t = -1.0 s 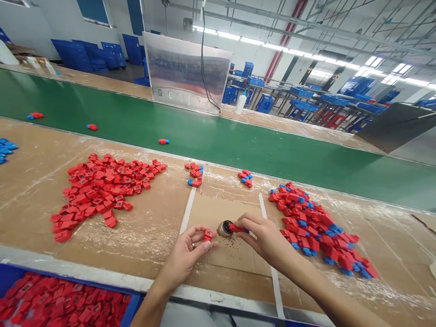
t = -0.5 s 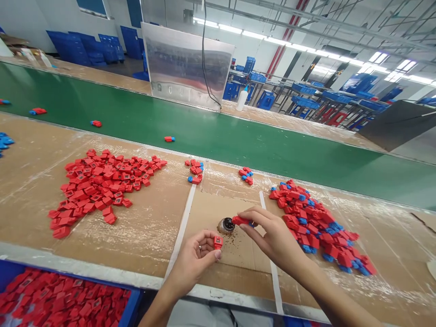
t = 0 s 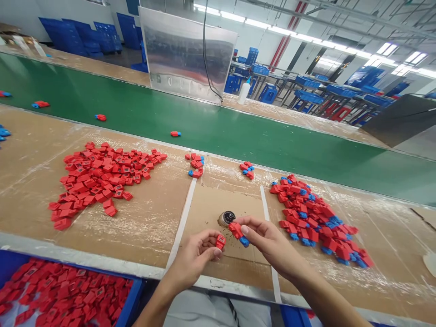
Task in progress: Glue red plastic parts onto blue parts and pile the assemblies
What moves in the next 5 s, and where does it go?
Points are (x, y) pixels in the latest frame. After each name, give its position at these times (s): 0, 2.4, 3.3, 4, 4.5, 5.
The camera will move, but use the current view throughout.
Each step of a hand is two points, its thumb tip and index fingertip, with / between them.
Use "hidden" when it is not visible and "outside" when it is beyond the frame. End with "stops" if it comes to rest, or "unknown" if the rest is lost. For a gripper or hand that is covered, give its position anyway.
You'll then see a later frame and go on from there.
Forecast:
red plastic cap part: (111, 211) hidden (216, 236) (216, 238) (217, 242) (214, 244)
red and blue plastic piece: (176, 134) (202, 144) (239, 219) (240, 216) (227, 236) (222, 242)
right hand: (240, 226)/(234, 226) (200, 146)/(198, 143) (242, 222)/(236, 217) (242, 219)/(237, 214) (232, 240)/(224, 234) (229, 245)/(220, 248)

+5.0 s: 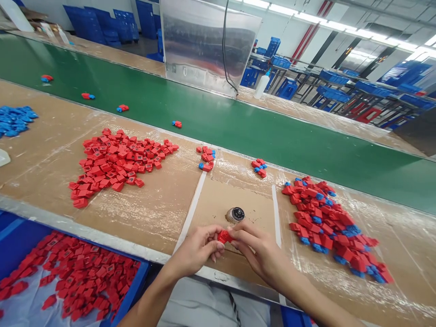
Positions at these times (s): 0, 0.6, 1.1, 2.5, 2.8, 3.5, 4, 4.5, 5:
red plastic cap part: (222, 237) (292, 197) hidden hidden hidden hidden hidden hidden hidden
red and blue plastic piece: (230, 236) (307, 196) (324, 176) hidden hidden hidden hidden hidden hidden
red plastic cap part: (139, 183) (139, 183) (140, 182) (196, 207) (207, 212) (218, 225) (222, 224) (225, 234) (223, 239)
red and blue plastic piece: (177, 124) (177, 124) (177, 124) (280, 218) (278, 214) (249, 215) (246, 212) (241, 228) (230, 236)
left hand: (225, 244)/(232, 243) (167, 195)/(165, 188) (144, 180)/(145, 185) (203, 208)/(202, 200) (209, 211)/(206, 206) (224, 227)/(223, 217) (228, 232)/(228, 224) (229, 243)/(231, 232) (226, 247)/(233, 242)
right hand: (236, 239)/(226, 241) (306, 203)/(299, 198) (273, 157)/(270, 152) (270, 216)/(269, 215) (271, 218)/(265, 208) (251, 219)/(243, 218) (252, 218)/(244, 217) (245, 235)/(234, 228) (237, 241)/(228, 243)

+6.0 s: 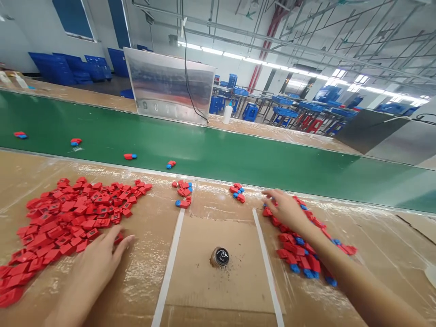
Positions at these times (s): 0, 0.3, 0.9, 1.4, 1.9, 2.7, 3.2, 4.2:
red plastic cap part: (119, 238) (124, 252) (163, 277) (190, 279) (205, 285) (207, 289) (215, 296) (212, 307)
red and blue plastic piece: (239, 197) (241, 203) (244, 217) (244, 249) (234, 265) (230, 265) (236, 263) (219, 311)
left hand: (129, 235)/(124, 235) (133, 248)/(131, 252) (163, 276)/(173, 267) (198, 281)/(196, 266) (212, 293)/(214, 277) (215, 297)/(218, 283) (223, 305)/(223, 284) (221, 315)/(224, 315)
right hand: (266, 199)/(265, 194) (231, 199)/(238, 198) (238, 216)/(240, 214) (249, 250)/(239, 241) (238, 266)/(230, 263) (236, 267)/(230, 266) (240, 268)/(233, 261) (228, 311)/(217, 317)

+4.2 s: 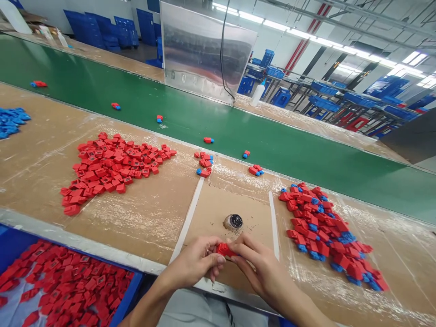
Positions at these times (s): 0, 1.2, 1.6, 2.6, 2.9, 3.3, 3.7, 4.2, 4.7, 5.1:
red plastic cap part: hidden hidden (159, 191) (221, 230) (219, 231) (223, 234) (226, 240) (224, 244) (224, 240) (337, 194)
red and blue plastic piece: (246, 154) (259, 153) (264, 161) (246, 221) (244, 223) (246, 223) (241, 235) (234, 244) (238, 237) (351, 195)
left hand: (228, 256)/(230, 258) (149, 174)/(144, 177) (162, 189)/(161, 190) (226, 237)/(226, 232) (224, 238)/(225, 230) (229, 242)/(227, 237) (231, 250)/(232, 242) (228, 253)/(231, 251) (224, 251)/(228, 236) (204, 169)/(199, 166)
right hand: (235, 254)/(225, 256) (257, 153)/(259, 151) (263, 164)/(262, 159) (248, 225)/(243, 222) (247, 225)/(242, 227) (248, 225)/(245, 224) (243, 240)/(238, 233) (237, 249)/(231, 250) (239, 240)/(232, 238) (346, 196)/(344, 193)

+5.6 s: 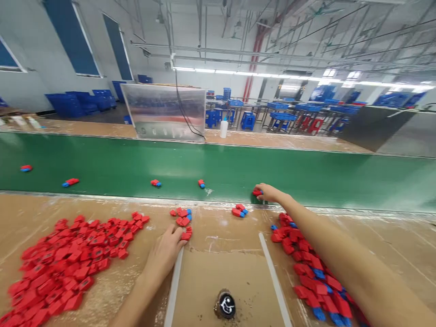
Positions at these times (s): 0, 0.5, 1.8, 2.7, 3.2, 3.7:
red and blue plastic piece: (258, 193) (296, 304) outside outside outside outside
left hand: (183, 239)/(182, 241) (155, 246)/(152, 236) outside outside/(214, 322) outside outside
right hand: (254, 193)/(255, 190) (268, 225)/(260, 217) (248, 317)/(242, 305) (245, 320)/(242, 322) outside outside

